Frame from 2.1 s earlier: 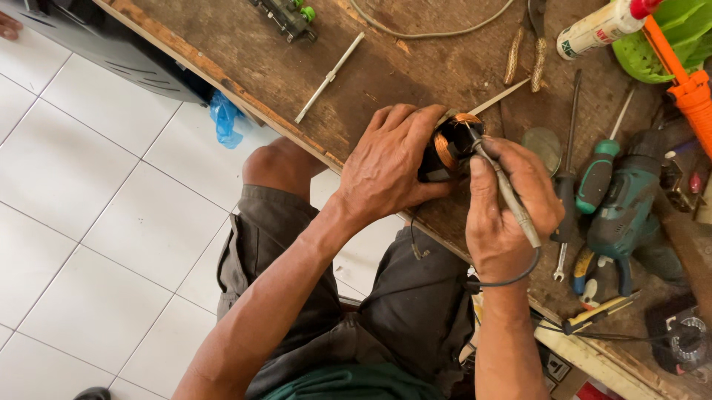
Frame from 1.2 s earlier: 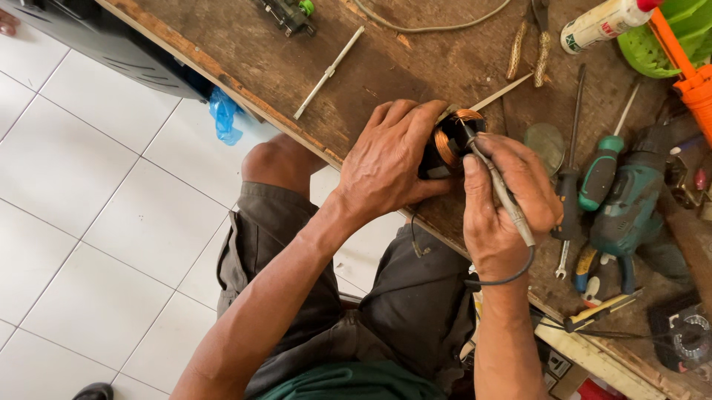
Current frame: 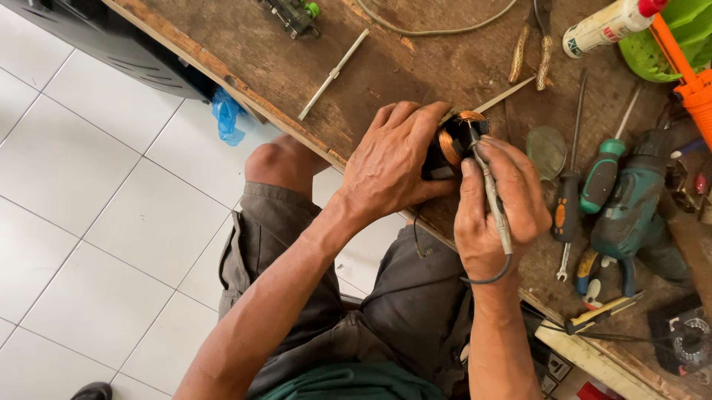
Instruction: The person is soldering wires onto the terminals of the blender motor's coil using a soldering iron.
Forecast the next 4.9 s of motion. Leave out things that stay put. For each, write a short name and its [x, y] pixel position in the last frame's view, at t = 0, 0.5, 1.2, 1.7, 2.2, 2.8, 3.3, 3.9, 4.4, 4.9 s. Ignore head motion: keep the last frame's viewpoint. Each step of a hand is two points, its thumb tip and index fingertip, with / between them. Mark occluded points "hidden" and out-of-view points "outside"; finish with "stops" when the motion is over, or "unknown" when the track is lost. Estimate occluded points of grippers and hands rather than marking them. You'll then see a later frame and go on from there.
grey corded soldering iron: [492, 191] [488, 192] [498, 191] [507, 189] [501, 189] [520, 177] [515, 175] [502, 173] [513, 172] [518, 171]
left hand: [463, 193]/[447, 111] [463, 193]/[447, 110] [461, 193]/[446, 110] [461, 192]/[446, 108] [462, 192]/[446, 108] [458, 184]/[445, 107] [466, 179]/[443, 105] [467, 180]/[441, 108] [460, 177]/[438, 107] [458, 177]/[439, 109]
right hand: [471, 155]/[480, 146] [470, 153]/[481, 144] [474, 154]/[485, 145] [477, 155]/[488, 145] [477, 152]/[490, 143] [485, 146]/[496, 135] [487, 146]/[495, 133] [476, 147]/[488, 132] [481, 146]/[493, 134] [483, 147]/[495, 133]

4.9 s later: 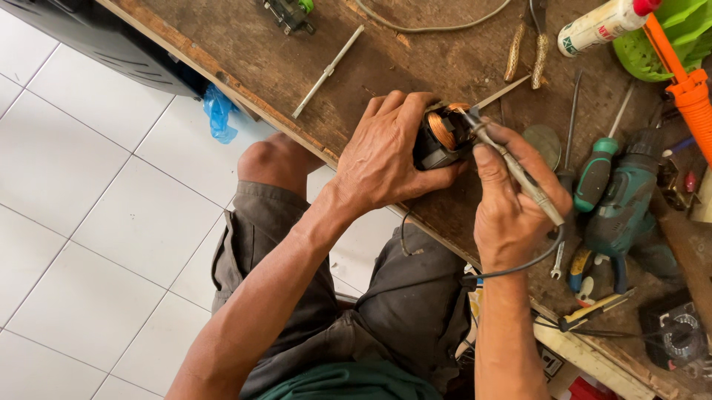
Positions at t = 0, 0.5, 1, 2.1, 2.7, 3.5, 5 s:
grey corded soldering iron: [515, 169] [507, 173] [517, 167] [502, 143] [485, 134] [580, 101] [559, 72]
right hand: [480, 144]/[492, 130] [478, 140]/[488, 130] [482, 140]/[491, 129] [487, 126]/[471, 105] [487, 127]/[476, 114] [526, 95]/[535, 74] [518, 74]/[520, 78]

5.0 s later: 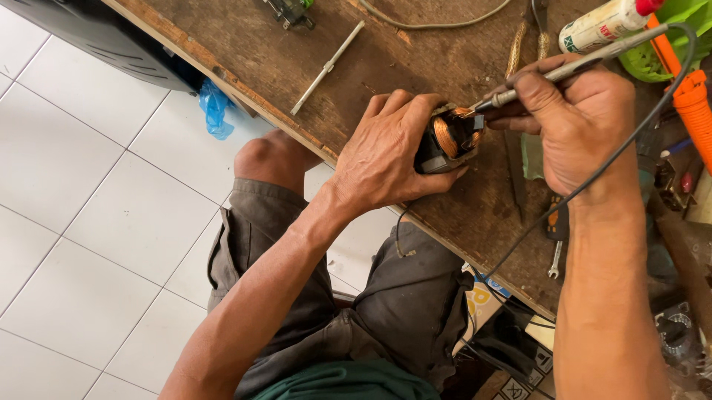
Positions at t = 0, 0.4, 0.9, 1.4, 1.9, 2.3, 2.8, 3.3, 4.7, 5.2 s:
grey corded soldering iron: [562, 72] [565, 76] [506, 179] [499, 176] [502, 174] [506, 171] [502, 173] [499, 174] [520, 168] [517, 171]
right hand: [520, 74]/[523, 77] [516, 78]/[518, 87] [489, 160]/[498, 147] [482, 154]/[491, 141] [485, 151]/[496, 139] [488, 149]/[497, 138] [487, 147]/[497, 135] [482, 148]/[489, 138] [495, 144]/[502, 135] [496, 149]/[500, 137]

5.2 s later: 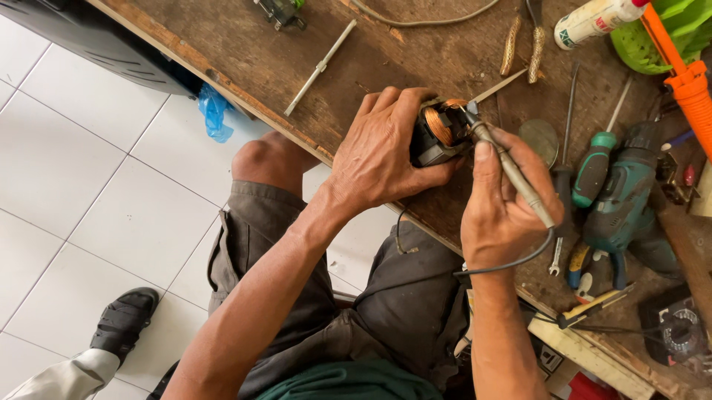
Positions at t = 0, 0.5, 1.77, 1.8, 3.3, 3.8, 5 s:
grey corded soldering iron: [510, 167] [493, 169] [491, 173] [492, 172] [516, 157] [507, 166] [499, 169]

